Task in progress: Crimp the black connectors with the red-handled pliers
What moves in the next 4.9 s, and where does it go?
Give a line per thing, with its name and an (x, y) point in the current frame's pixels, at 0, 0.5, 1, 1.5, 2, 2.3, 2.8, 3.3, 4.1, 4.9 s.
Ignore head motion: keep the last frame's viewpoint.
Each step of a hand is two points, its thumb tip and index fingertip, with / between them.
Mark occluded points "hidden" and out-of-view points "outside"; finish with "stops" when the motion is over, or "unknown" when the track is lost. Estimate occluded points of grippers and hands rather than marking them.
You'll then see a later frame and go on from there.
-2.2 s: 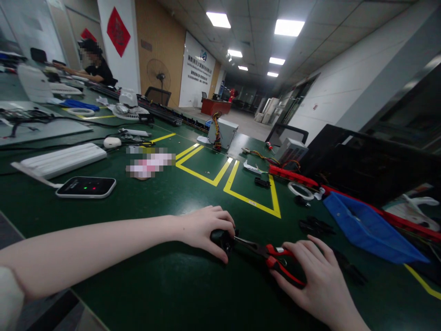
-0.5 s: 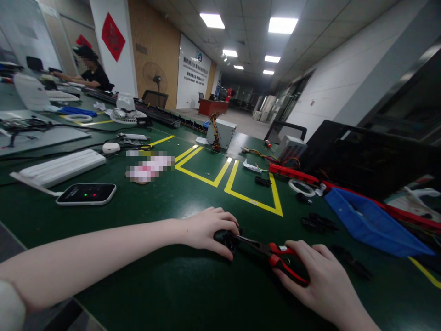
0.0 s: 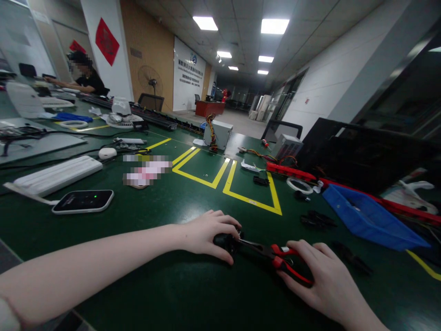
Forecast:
left hand: (232, 265)/(239, 243) (227, 255)/(241, 244) (231, 246)/(234, 246) (230, 244)/(234, 243) (230, 248)/(233, 244) (230, 248)/(232, 245) (230, 248)/(233, 245) (230, 248)/(237, 245) stops

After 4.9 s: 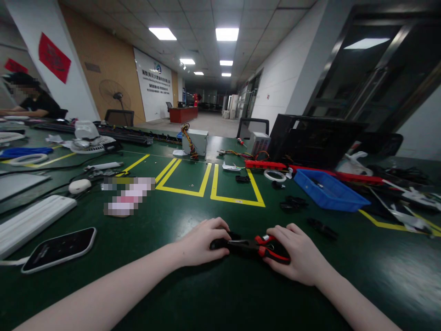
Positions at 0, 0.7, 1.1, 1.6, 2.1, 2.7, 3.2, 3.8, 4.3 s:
red-handled pliers: (260, 246) (261, 247) (261, 246) (260, 243) (259, 243) (269, 240) (274, 242) (272, 245) (276, 247)
black connector: (223, 242) (229, 241) (229, 241) (229, 241) (225, 242) (229, 241) (240, 242) (235, 242) (238, 244)
left hand: (227, 254)/(232, 245) (224, 246)/(231, 243) (224, 246)/(232, 244) (224, 245)/(231, 244) (226, 250)/(230, 244) (227, 247)/(231, 244) (240, 248)/(243, 246) (239, 251)/(242, 248) (242, 254)/(244, 250)
right hand: (267, 254)/(266, 235) (267, 255)/(264, 236) (267, 256)/(265, 236) (266, 253)/(260, 231) (266, 251)/(259, 232) (276, 246)/(267, 232) (268, 247)/(274, 237) (273, 238)/(272, 241) (275, 238)/(275, 242)

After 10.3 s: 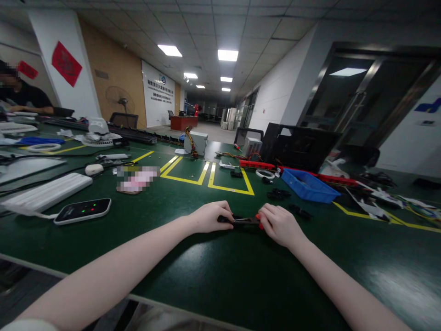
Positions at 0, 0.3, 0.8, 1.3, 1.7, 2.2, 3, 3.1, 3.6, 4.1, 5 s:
right hand: (261, 213)/(260, 218) (262, 213)/(262, 219) (263, 213)/(262, 219) (263, 213)/(262, 218) (264, 212)/(263, 216) (262, 213)/(262, 219) (252, 225)/(261, 221) (252, 225)/(260, 220) (253, 225)/(261, 221) (252, 224)/(260, 220) (259, 215)/(259, 220)

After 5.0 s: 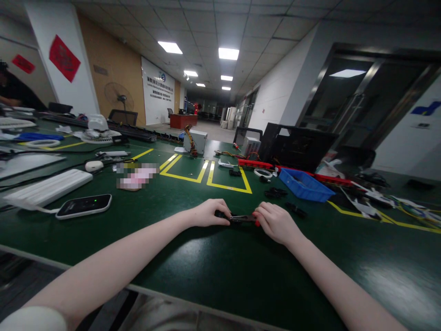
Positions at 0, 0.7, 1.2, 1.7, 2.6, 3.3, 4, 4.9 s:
right hand: (256, 212)/(256, 217) (258, 213)/(259, 218) (250, 221)/(257, 215) (248, 220)/(255, 215) (246, 223)/(255, 220) (248, 224)/(257, 222) (247, 222)/(255, 218) (255, 212)/(256, 220)

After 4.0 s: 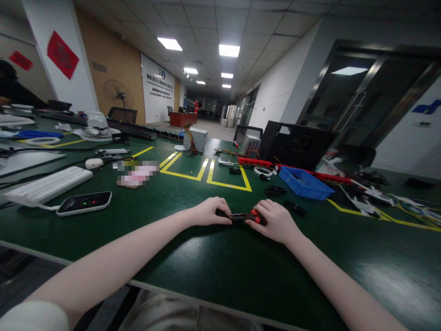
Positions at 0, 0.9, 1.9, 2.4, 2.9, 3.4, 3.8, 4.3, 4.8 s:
right hand: (247, 219)/(255, 216) (255, 210)/(256, 217) (255, 209)/(256, 216) (246, 219)/(254, 216) stops

